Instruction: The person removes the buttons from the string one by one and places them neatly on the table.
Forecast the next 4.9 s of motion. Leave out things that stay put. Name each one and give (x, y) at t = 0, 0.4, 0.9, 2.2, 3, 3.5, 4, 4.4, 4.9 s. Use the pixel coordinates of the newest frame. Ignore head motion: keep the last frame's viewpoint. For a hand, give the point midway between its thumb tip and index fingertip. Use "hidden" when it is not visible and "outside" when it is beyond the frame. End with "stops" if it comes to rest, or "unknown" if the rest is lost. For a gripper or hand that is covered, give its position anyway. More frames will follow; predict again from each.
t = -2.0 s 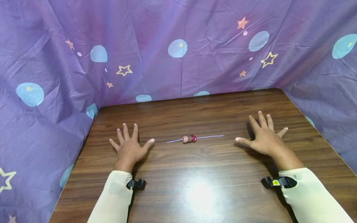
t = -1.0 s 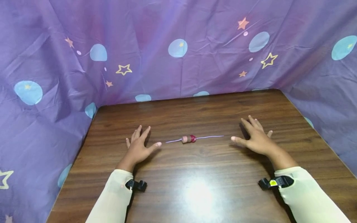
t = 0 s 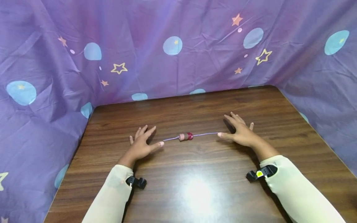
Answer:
left hand: (165, 134) (170, 135) (176, 135) (181, 138) (181, 139) (181, 139) (181, 137) (181, 135) (184, 135)
right hand: (225, 124) (218, 126) (206, 130) (199, 135) (202, 136) (201, 134) (201, 131) (201, 135) (203, 133)

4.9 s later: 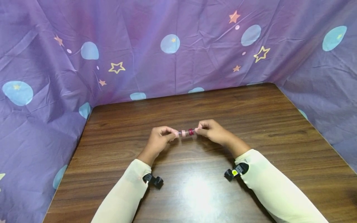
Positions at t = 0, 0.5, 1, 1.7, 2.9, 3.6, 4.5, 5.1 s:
purple string with buttons: (189, 133) (192, 131) (191, 130) (194, 130) (198, 129) stops
pink button: (182, 133) (185, 133) (186, 132) (189, 131) (191, 130) (192, 129) (189, 131) (187, 132)
pink button: (184, 133) (187, 132) (188, 132) hidden hidden hidden hidden (192, 132)
right hand: (202, 132) (204, 128) (200, 131) (195, 129) (194, 131) (195, 131) (194, 133) (193, 133)

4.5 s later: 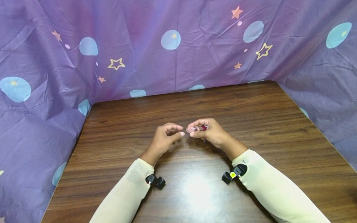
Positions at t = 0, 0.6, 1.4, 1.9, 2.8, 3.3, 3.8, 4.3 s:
pink button: (190, 129) (188, 130) (186, 132) (185, 132) (186, 132) (186, 132) (184, 131) (182, 130)

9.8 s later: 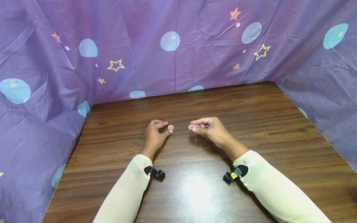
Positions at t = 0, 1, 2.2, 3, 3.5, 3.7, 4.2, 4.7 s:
pink button: (191, 127) (190, 125) (189, 128) (187, 130) (187, 129) (187, 129) (186, 129) (183, 128)
left hand: (176, 127) (184, 124) (191, 129) (193, 129) (192, 130) (192, 129) (191, 129) (189, 128)

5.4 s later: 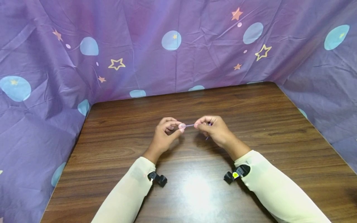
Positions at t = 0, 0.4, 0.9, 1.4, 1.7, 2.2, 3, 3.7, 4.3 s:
left hand: (187, 127) (186, 126) (184, 124) (186, 122) (188, 122) (191, 122) stops

